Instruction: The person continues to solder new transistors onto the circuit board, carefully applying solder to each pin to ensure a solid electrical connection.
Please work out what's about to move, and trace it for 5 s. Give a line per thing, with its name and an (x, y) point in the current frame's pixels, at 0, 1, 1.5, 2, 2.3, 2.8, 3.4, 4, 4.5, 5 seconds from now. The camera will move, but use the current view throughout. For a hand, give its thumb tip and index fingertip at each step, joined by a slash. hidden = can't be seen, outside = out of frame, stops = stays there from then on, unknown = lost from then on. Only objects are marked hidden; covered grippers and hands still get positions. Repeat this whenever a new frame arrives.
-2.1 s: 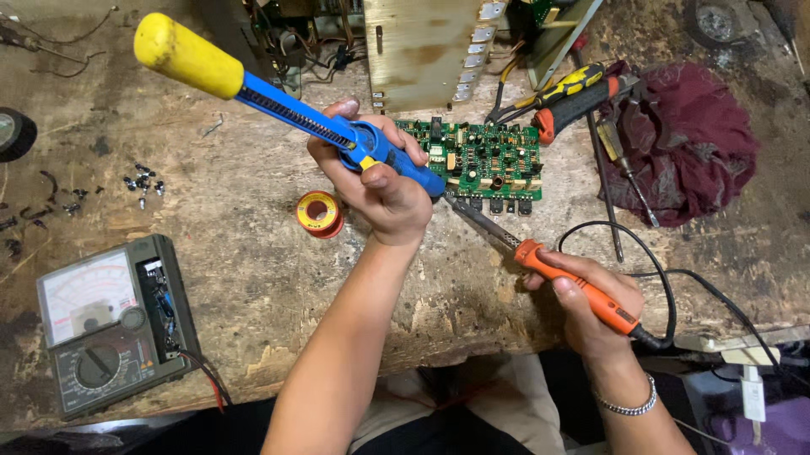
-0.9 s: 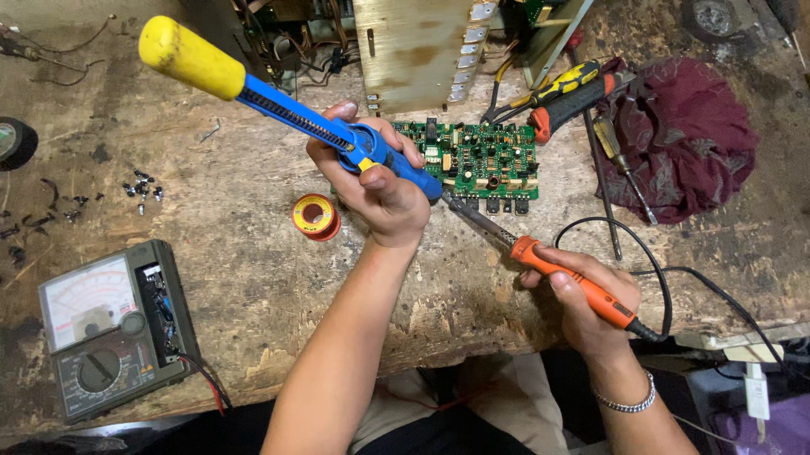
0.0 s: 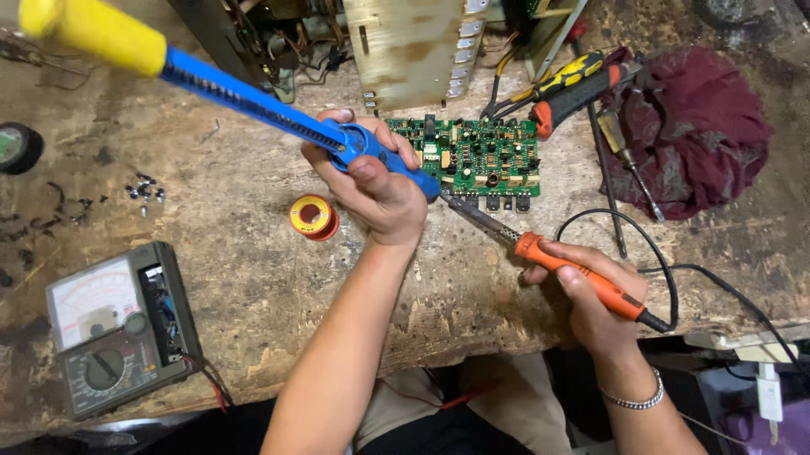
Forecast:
blue and yellow desoldering pump: (332, 136) (465, 255) (700, 160) (670, 111) stops
orange soldering iron: (544, 255) (604, 356) outside outside outside outside outside outside hidden hidden
green circuit board: (453, 159) (453, 159) (453, 159) (453, 159) (449, 158) (433, 163) (423, 176) (418, 176) (421, 173) (426, 171)
black and orange utility knife: (576, 97) (576, 97) (576, 97) (576, 97) (576, 97) (576, 97) (576, 97) (634, 124) (471, 239) (476, 282)
small transistor: hidden (373, 268) (369, 242) (374, 233) hidden hidden hidden hidden hidden hidden
left hand: (350, 157)/(345, 126) (435, 323)/(432, 261) (379, 249)/(360, 241) (340, 225)/(315, 209) (422, 198)/(400, 140) (417, 195)/(403, 164) (412, 202)/(395, 175) (414, 209)/(401, 174) (424, 208)/(403, 184) (428, 201)/(411, 174)
right hand: (563, 269)/(547, 250) (555, 362)/(588, 326) (698, 271)/(776, 244) outside outside outside outside/(676, 25) (663, 89)/(725, 6) (463, 249)/(464, 222) (455, 241)/(465, 229)

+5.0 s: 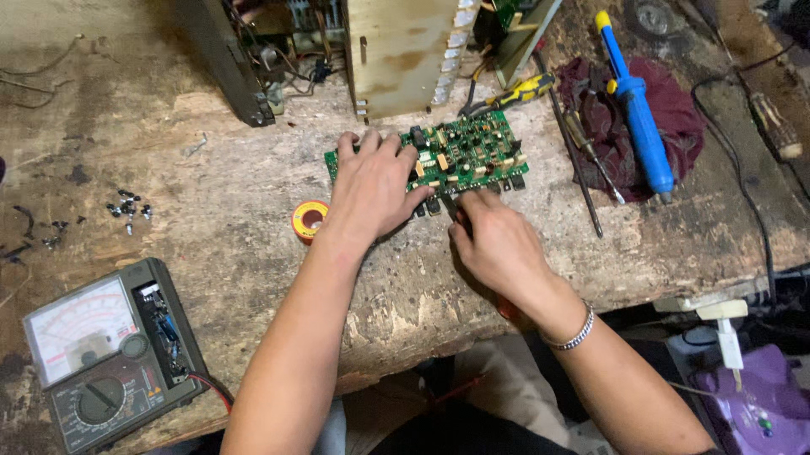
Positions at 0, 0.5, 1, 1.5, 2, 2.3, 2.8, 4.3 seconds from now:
right hand: (456, 228)/(463, 217) (463, 227)/(470, 214) (458, 230)/(461, 212) (460, 229)/(462, 217) (460, 226)/(465, 217) (466, 219)/(467, 205) (467, 219)/(464, 204) (474, 227)/(469, 207)

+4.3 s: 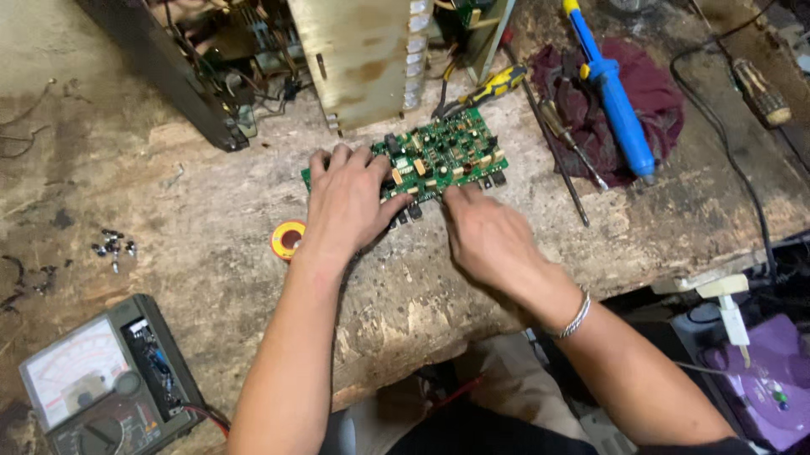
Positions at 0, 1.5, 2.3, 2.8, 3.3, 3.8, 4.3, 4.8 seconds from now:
black and orange utility knife: hidden (521, 214) (520, 209) (513, 208) (510, 211) (521, 226) (546, 218) (546, 218)
small black brush: hidden hidden hidden outside outside outside (458, 241) (449, 199)
left hand: (406, 202)/(386, 183) (402, 199)/(385, 179) (401, 199)/(382, 175) (412, 196)/(389, 159) (114, 148)/(145, 165) outside (470, 273)/(475, 266) (342, 270)/(337, 257)
right hand: (455, 231)/(450, 212) (451, 204)/(447, 205) (453, 206)/(447, 197) (449, 217)/(445, 199) (499, 222)/(495, 199) (510, 240)/(502, 211) (473, 254)/(454, 236) (460, 208)/(461, 213)

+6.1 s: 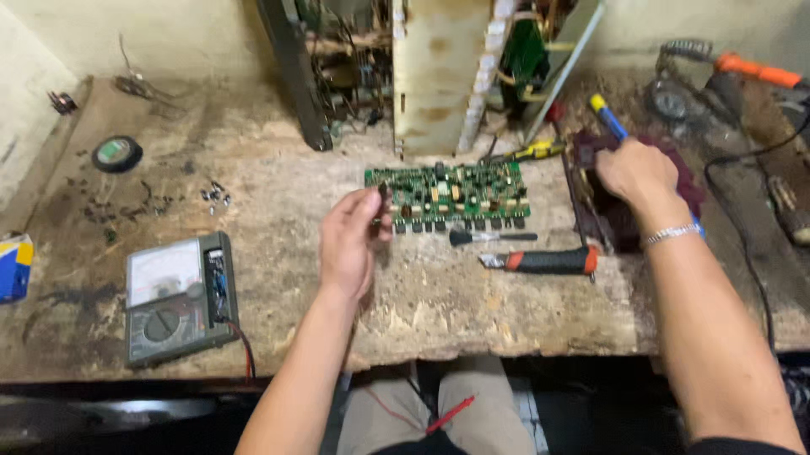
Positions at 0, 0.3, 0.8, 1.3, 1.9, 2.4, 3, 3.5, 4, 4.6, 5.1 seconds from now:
orange soldering iron: (739, 64) (739, 64) (739, 64) (739, 64) (739, 64) (739, 64) (699, 106) (641, 167) (429, 195) (448, 198) (447, 198)
dark metal pliers: (591, 158) (583, 133) (433, 169) (448, 174) (499, 189) (371, 236) (296, 220) stops
small transistor: (382, 191) (414, 118) (402, 126) (422, 135) (475, 135) (392, 163) (315, 189) (311, 194) (320, 195) stops
left hand: (380, 198)/(386, 191) (402, 124)/(418, 127) (395, 135)/(413, 130) (416, 147)/(433, 144) (529, 215)/(524, 196) (389, 243)/(380, 249) (323, 225)/(312, 230) (323, 228)/(311, 243) (323, 225)/(313, 224) (309, 225)/(303, 222) (303, 230)/(300, 228)
right hand: (610, 156)/(625, 163) (570, 159)/(570, 155) (448, 216)/(435, 215) (452, 212)/(442, 213) (523, 195)/(481, 210) (781, 70)/(721, 88) (664, 116)/(650, 87) (669, 223)/(637, 176) (452, 201)/(437, 181) (473, 198)/(458, 185) (471, 198)/(456, 187)

